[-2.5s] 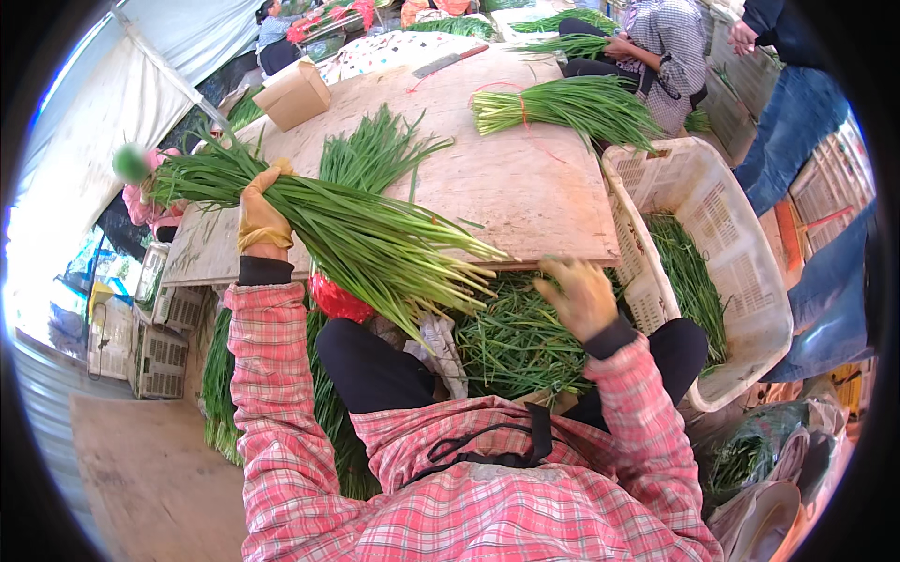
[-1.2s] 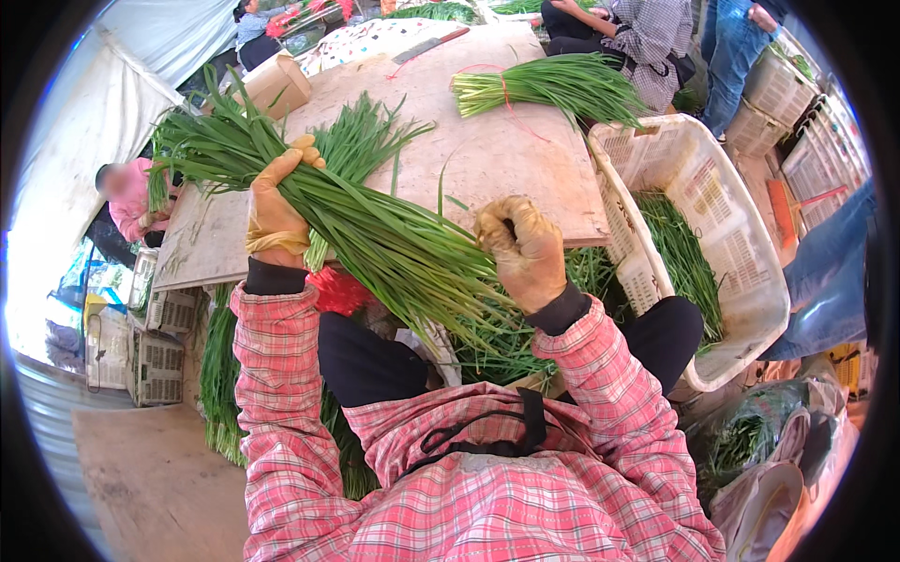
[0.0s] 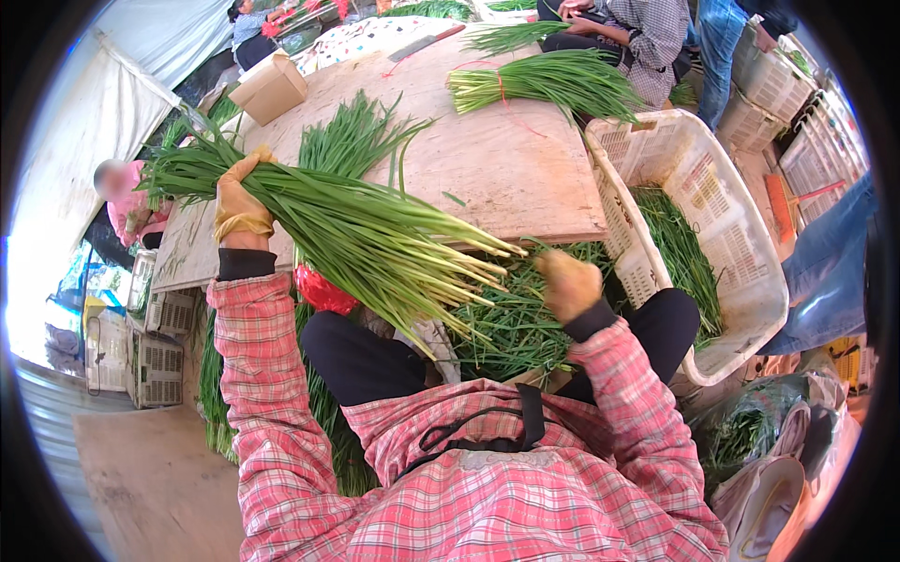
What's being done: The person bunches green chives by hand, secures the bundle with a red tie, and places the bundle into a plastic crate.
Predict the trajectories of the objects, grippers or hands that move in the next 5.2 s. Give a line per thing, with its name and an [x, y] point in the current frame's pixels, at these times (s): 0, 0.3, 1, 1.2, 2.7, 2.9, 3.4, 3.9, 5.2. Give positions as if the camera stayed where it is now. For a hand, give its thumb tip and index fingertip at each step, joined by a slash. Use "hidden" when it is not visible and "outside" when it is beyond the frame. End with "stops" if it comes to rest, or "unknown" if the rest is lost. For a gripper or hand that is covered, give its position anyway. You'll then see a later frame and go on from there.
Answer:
large bunch of green chives: [321, 218] [332, 211] [333, 199] [342, 193] [306, 177] [298, 177] [277, 207] [412, 181] [405, 189]
left hand: [248, 159]/[260, 149] [262, 158]/[277, 153] [274, 149]/[291, 148] [281, 140]/[301, 137] [236, 131]/[254, 123] [234, 135]/[249, 126] [212, 140]/[230, 129] [433, 197]/[455, 188] [440, 212]/[452, 202]
right hand: [542, 270]/[539, 269] [484, 278]/[491, 240] [537, 282]/[547, 282] [454, 266]/[463, 252] [446, 265]/[451, 263] [530, 297]/[535, 299] [586, 243]/[581, 242] [527, 249]/[523, 237] [515, 233]/[509, 225]

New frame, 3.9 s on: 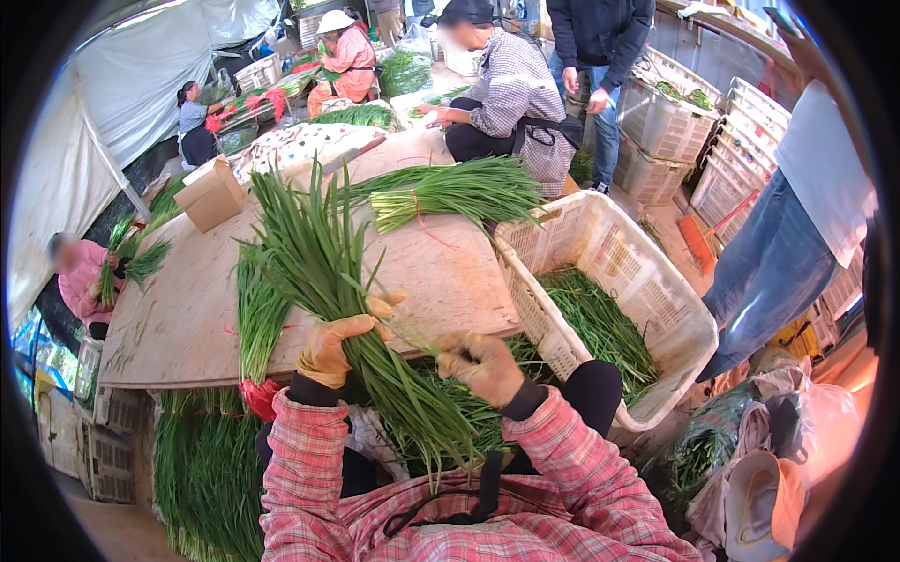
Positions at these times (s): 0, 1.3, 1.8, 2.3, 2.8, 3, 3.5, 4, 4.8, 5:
large bunch of green chives: [342, 309] [336, 316] [328, 325] [353, 323] [359, 319] [376, 320] [379, 321] [391, 327] [372, 336] [374, 335]
left hand: [360, 322]/[377, 313] [367, 334]/[376, 323] [353, 337]/[362, 322] [382, 349]/[393, 326] [384, 326]/[392, 320] [397, 332]/[405, 323] [404, 337]/[406, 328] [416, 342]/[418, 333] [399, 348]/[401, 340] [403, 348]/[405, 341]
right hand: [444, 356]/[440, 346] [433, 343]/[427, 336] [467, 324]/[461, 323] [431, 358]/[426, 343] [497, 365]/[500, 346] [449, 348]/[458, 328] [499, 352]/[506, 339] [471, 338]/[468, 338] [496, 354]/[503, 351] [483, 359]/[485, 331]

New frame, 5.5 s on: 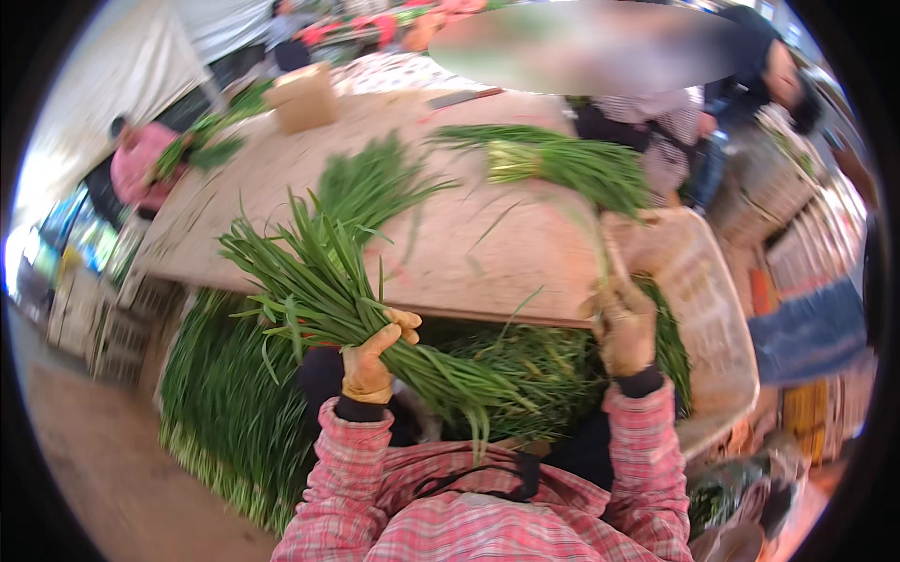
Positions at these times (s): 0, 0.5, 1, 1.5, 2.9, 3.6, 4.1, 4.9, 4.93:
large bunch of green chives: [363, 323] [292, 387] [317, 382] [333, 355] [378, 311] [388, 314] [377, 308] [315, 356] [316, 354]
left hand: [394, 330]/[399, 322] [303, 381]/[303, 377] [251, 350]/[260, 353] [327, 334]/[328, 323] [387, 338]/[409, 320] [397, 342]/[417, 322] [389, 345]/[406, 327] [278, 336]/[292, 328] [273, 324]/[287, 315]
right hand: [593, 287]/[583, 291] [342, 265]/[341, 273] [458, 378]/[454, 376] [399, 298]/[415, 296] [435, 270]/[433, 281] [501, 281]/[502, 287] [465, 250]/[454, 259] [379, 370]/[369, 348] [397, 378]/[386, 351]

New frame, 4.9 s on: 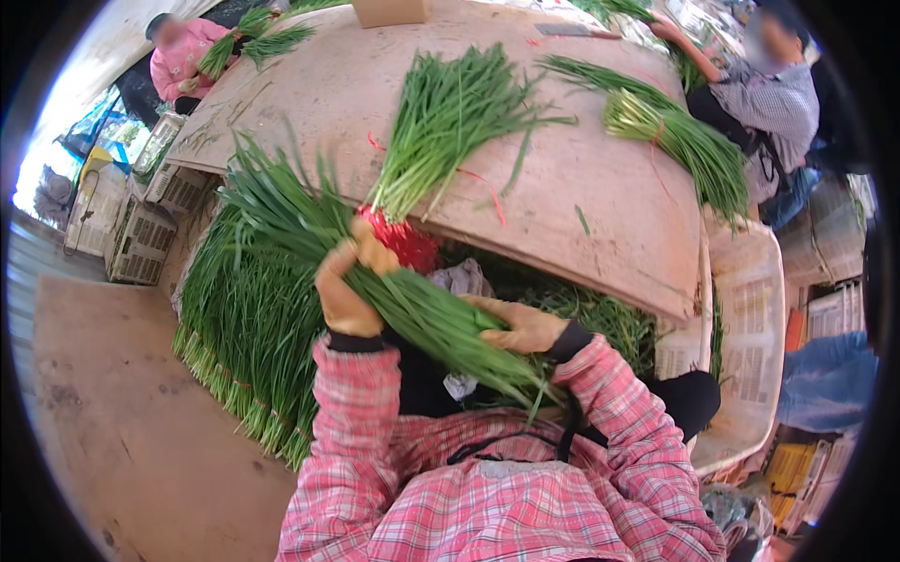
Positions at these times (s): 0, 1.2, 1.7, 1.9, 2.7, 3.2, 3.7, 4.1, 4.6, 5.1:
large bunch of green chives: [391, 291] [478, 223] [479, 220] [483, 217] [543, 191] [571, 190] [555, 153] [547, 151] [548, 165] [545, 152]
left hand: [344, 250]/[364, 240] [434, 125]/[442, 118] [429, 115]/[436, 117] [439, 109]/[448, 109] [519, 94]/[536, 104] [548, 98]/[554, 108] [509, 46]/[534, 61] [511, 47]/[536, 55] [513, 61]/[534, 69] [493, 55]/[522, 63]
right hand: [480, 333]/[468, 295] [667, 354]/[674, 350] [652, 338]/[661, 330] [628, 317]/[645, 287] [639, 308]/[629, 301] [685, 322]/[677, 319] [639, 319]/[629, 317] [626, 290]/[617, 283] [634, 352]/[640, 357] [639, 271]/[625, 275]

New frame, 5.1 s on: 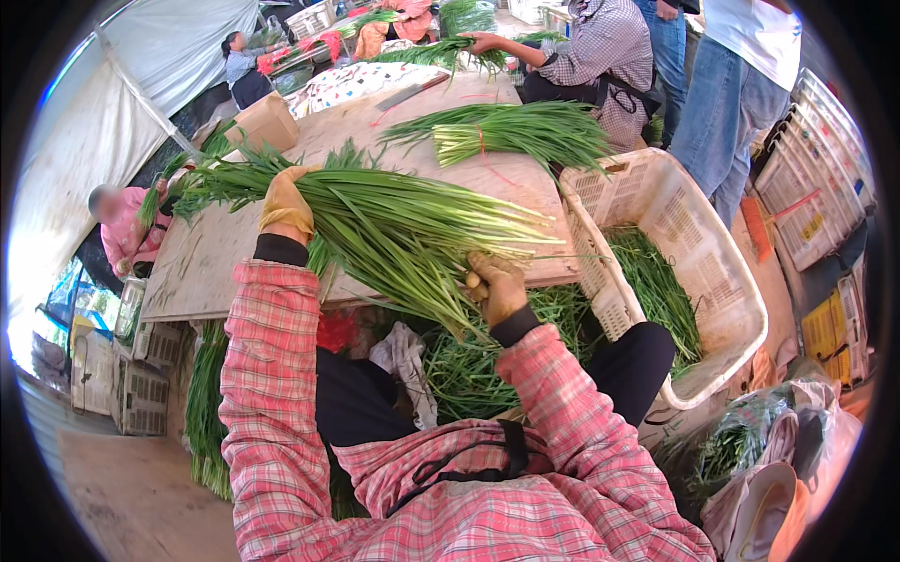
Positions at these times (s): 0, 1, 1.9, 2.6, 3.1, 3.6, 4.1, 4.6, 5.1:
large bunch of green chives: [363, 214] [360, 215] [339, 199] [340, 197] [316, 198] [303, 211] [285, 266] [265, 307] [257, 324]
left hand: [298, 170]/[318, 164] [300, 159]/[320, 157] [268, 153]/[283, 144] [255, 148]/[273, 138] [234, 147]/[254, 137] [218, 147]/[229, 134] [182, 190]/[197, 184] [165, 268]/[174, 257] [158, 306]/[163, 294]
right hand: [474, 258]/[467, 268] [457, 278]/[457, 275] [502, 320]/[511, 321] [469, 284]/[461, 292] [521, 354]/[529, 332] [504, 344]/[508, 333] [447, 296]/[447, 265] [480, 293]/[479, 277] [506, 335]/[511, 333]

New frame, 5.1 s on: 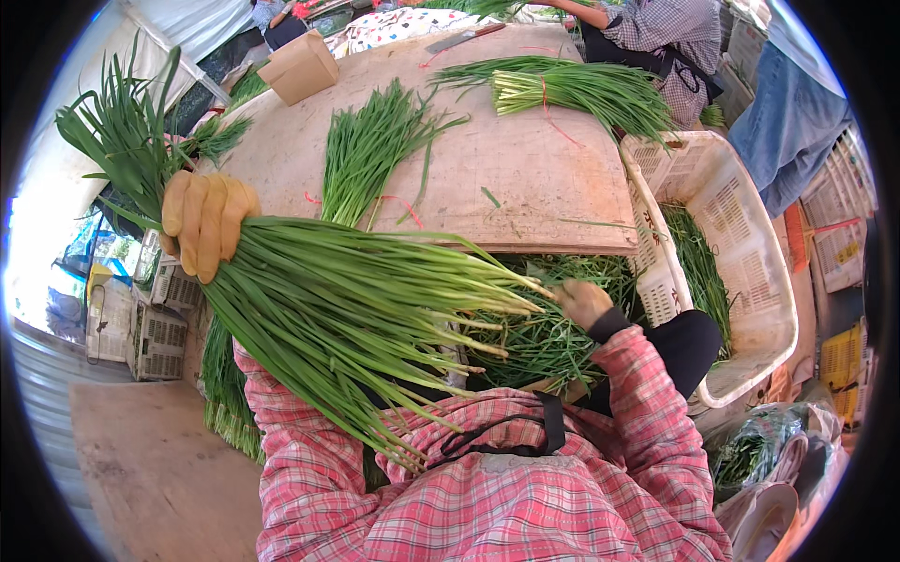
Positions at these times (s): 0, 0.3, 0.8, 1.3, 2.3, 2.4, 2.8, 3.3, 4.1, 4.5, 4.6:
large bunch of green chives: [288, 274] [305, 257] [296, 244] [307, 239] [314, 227] [317, 225] [323, 233] [304, 239] [419, 143] [521, 195] [545, 213]
left hand: [166, 253]/[172, 238] [177, 219]/[189, 196] [168, 203]/[176, 185] [188, 180]/[196, 165] [179, 169]/[194, 159] [184, 167]/[198, 153] [224, 170]/[242, 151] [182, 179]/[196, 158] [421, 52]/[451, 58] [548, 97]/[556, 90] [517, 80]/[542, 88]
right hand: [555, 301]/[559, 299] [498, 267]/[497, 234] [494, 287]/[493, 248] [541, 323]/[546, 313] [562, 270]/[566, 262] [527, 255]/[524, 248] [546, 248]/[549, 249] [571, 288]/[577, 280] [492, 290]/[517, 157] [548, 262]/[482, 217] [578, 259]/[503, 221]

